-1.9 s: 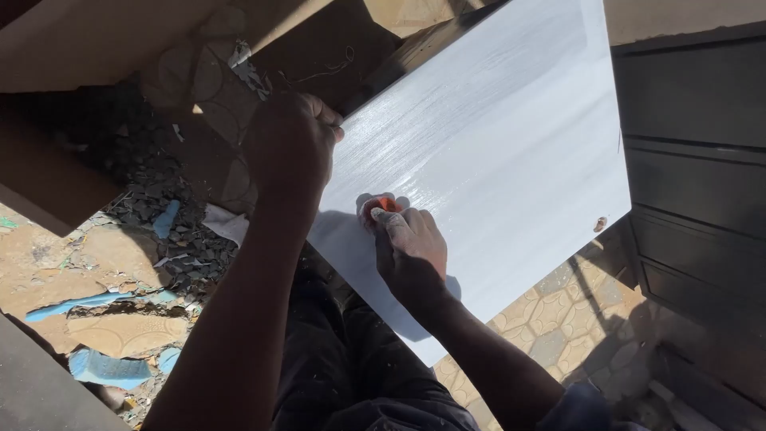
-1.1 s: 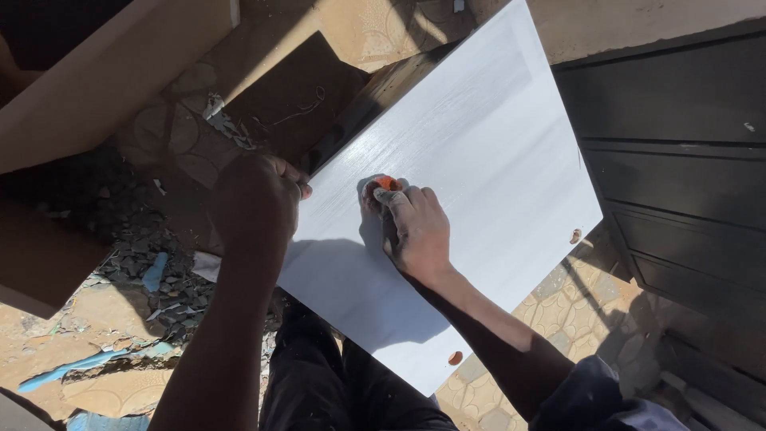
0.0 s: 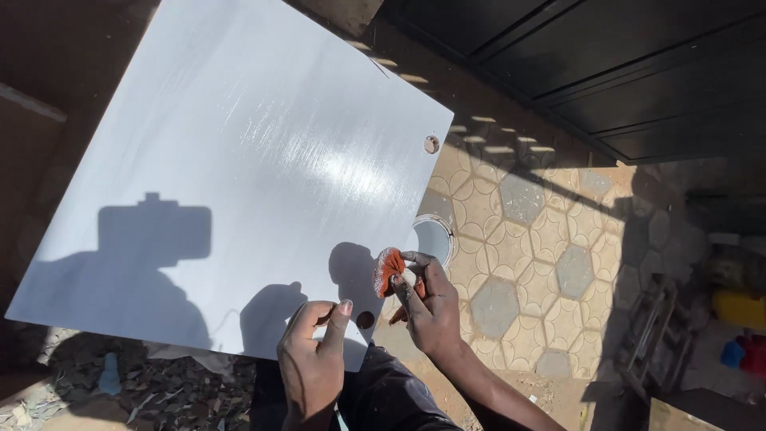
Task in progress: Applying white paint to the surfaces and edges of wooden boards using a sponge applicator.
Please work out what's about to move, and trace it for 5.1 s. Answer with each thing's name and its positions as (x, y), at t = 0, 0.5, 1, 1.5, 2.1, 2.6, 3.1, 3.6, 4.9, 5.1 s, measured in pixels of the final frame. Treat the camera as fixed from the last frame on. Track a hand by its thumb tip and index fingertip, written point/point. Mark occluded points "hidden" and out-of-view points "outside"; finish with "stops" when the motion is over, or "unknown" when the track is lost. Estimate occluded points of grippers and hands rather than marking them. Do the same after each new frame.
orange sponge applicator: (389, 272) (455, 268) (416, 237) (418, 247) (424, 255) (465, 212) (115, 152) (178, 37) outside (77, 118)
white painted board: (245, 168) (245, 168) (245, 168) (245, 168) (245, 168) (245, 168) (245, 168) (280, 178) (263, 173) (255, 180)
left hand: (345, 309)/(342, 320) (450, 328)/(450, 318) (448, 309)/(436, 291) (441, 311)/(428, 295) (442, 311)/(430, 298) (348, 294)/(356, 294) outside outside/(28, 187) outside/(48, 207) outside/(46, 197)
right hand: (398, 277)/(402, 255) (456, 273)/(460, 262) (417, 243)/(415, 233) (422, 245)/(420, 245) (425, 247)/(415, 253) (484, 211)/(458, 206) (114, 161)/(116, 145) (184, 34)/(173, 23) outside (100, 125)/(72, 114)

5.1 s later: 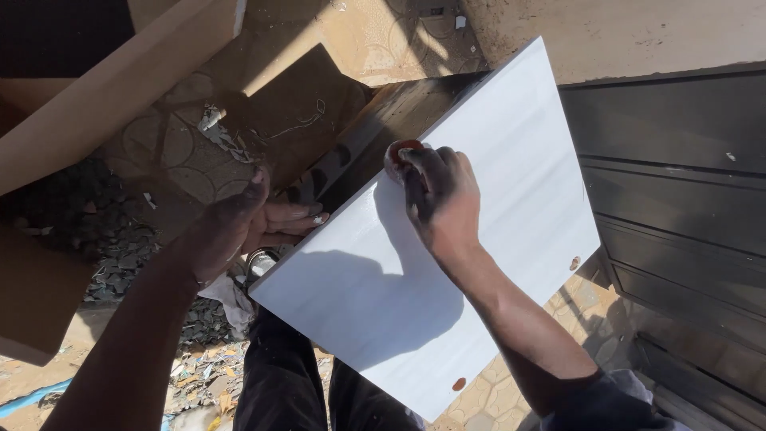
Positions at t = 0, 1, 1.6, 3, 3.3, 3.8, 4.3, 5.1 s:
orange sponge applicator: (403, 159) (289, 236) hidden (562, 341) (546, 325) (612, 274) (480, 349) (670, 225)
white painted board: (449, 239) (453, 256) (453, 256) (453, 256) (453, 256) (453, 256) (453, 256) (439, 241)
left hand: (259, 171)/(321, 200) (88, 370)/(161, 332) outside/(218, 397) outside outside/(473, 419) (563, 380)/(555, 365) (494, 409)/(488, 394) (317, 378)/(325, 360)
right hand: (418, 175)/(404, 155) (292, 240)/(287, 218) (295, 354)/(295, 355) (559, 348)/(568, 338) (545, 337)/(546, 321) (618, 277)/(621, 268) (488, 344)/(479, 327) (654, 229)/(655, 231)

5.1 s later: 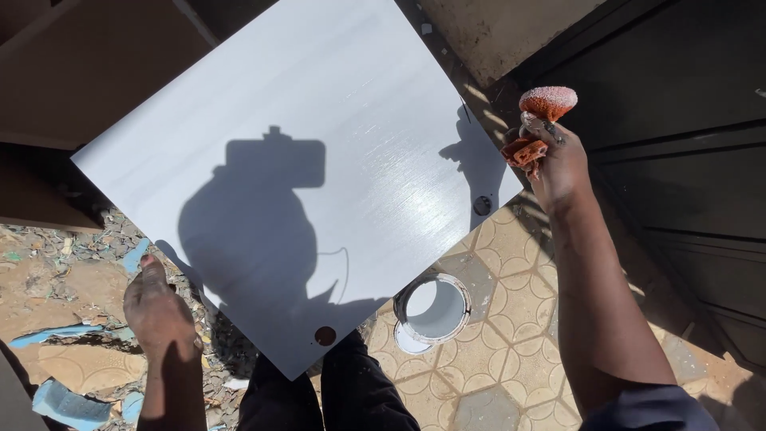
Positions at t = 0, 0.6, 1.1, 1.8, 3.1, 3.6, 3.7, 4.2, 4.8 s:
orange sponge applicator: (543, 114) (464, 49) (571, 166) outside outside (746, 399) (739, 386) (738, 373) (733, 370)
white painted board: (305, 168) (314, 181) (327, 215) outside (717, 366) (683, 305) (677, 295) (667, 284) (671, 283)
left hand: (147, 278)/(163, 265) (140, 257)/(168, 266) (74, 275)/(156, 263) outside/(466, 381) (754, 329)/(734, 294) (676, 259)/(679, 259) (667, 256)/(673, 253) (617, 224)/(610, 232) (645, 233)/(640, 239)
right hand: (526, 124)/(529, 126) (466, 61)/(443, 69) (544, 163)/(538, 170) outside outside (755, 394)/(754, 391) (746, 385)/(745, 385) (731, 363)/(739, 365) (743, 367)/(737, 360)

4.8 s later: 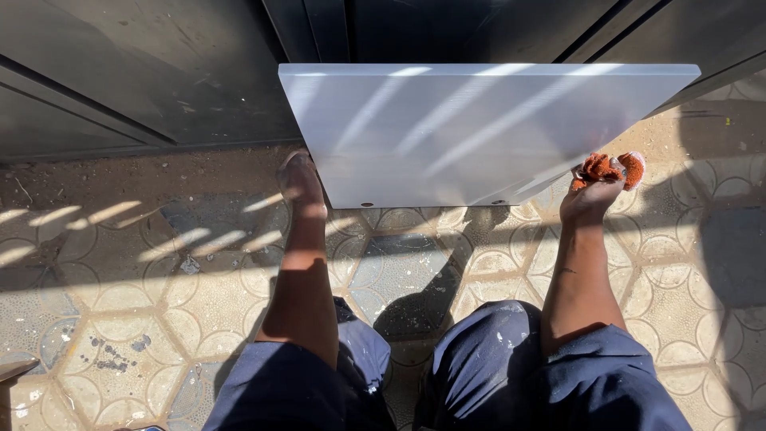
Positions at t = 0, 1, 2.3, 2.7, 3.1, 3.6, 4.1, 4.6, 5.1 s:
orange sponge applicator: (614, 170) (627, 157) (397, 78) (391, 174) (445, 290) hidden hidden hidden hidden
white painted board: (461, 138) (463, 126) (459, 135) (451, 120) (452, 142) stops
left hand: (300, 156)/(310, 165) (279, 88)/(295, 75) (251, 83)/(284, 74) (228, 79)/(267, 70) (226, 224)/(232, 218) unknown
right hand: (617, 157)/(609, 151) (625, 158)/(611, 156) (401, 73)/(403, 69) (412, 172)/(407, 168) (447, 307)/(443, 321) unknown

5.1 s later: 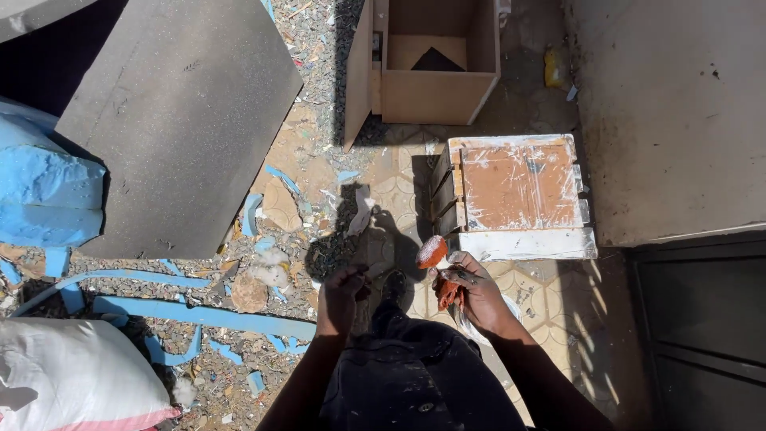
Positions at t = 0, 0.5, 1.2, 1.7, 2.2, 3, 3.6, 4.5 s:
orange sponge applicator: (434, 257) (496, 97) (400, 77) (351, 41) outside (582, 243) (512, 262) (504, 315)
unpainted brown board: (358, 74) (358, 74) (358, 74) (354, 65) (378, 32) (506, 142) (511, 175) (526, 174)
left hand: (361, 278)/(368, 269) (383, 118)/(386, 112) (342, 79)/(343, 78) (305, 63)/(310, 66) outside (451, 134)/(459, 135) (451, 163)/(447, 171) (454, 217)/(450, 220)
right hand: (446, 275)/(449, 264) (488, 109)/(485, 106) (388, 82)/(380, 96) (351, 47)/(347, 45) outside (551, 238)/(551, 246) (505, 239)/(485, 243) (483, 296)/(478, 300)

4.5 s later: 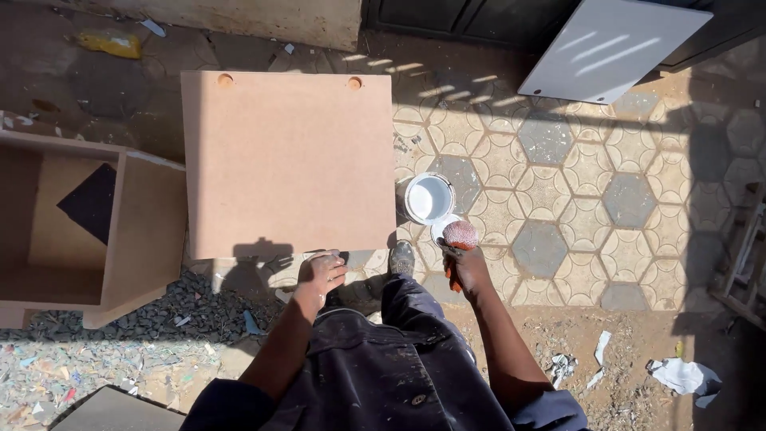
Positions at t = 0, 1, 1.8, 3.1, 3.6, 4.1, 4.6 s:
orange sponge applicator: (460, 238) (361, 90) (437, 207) (424, 198) (419, 214) (421, 218) (447, 195)
unpainted brown board: (291, 164) (276, 161) (336, 185) stops
left hand: (338, 259)/(338, 257) (224, 202)/(228, 230) (368, 189)/(371, 182) (419, 223)/(409, 209) (419, 224)/(407, 213) (420, 224)/(405, 213) (432, 253)/(429, 247)
right hand: (438, 257)/(440, 261) (357, 104)/(360, 109) (430, 216)/(438, 213) (427, 195)/(424, 196) (425, 205)/(420, 207) (422, 203)/(425, 220) (449, 194)/(454, 196)

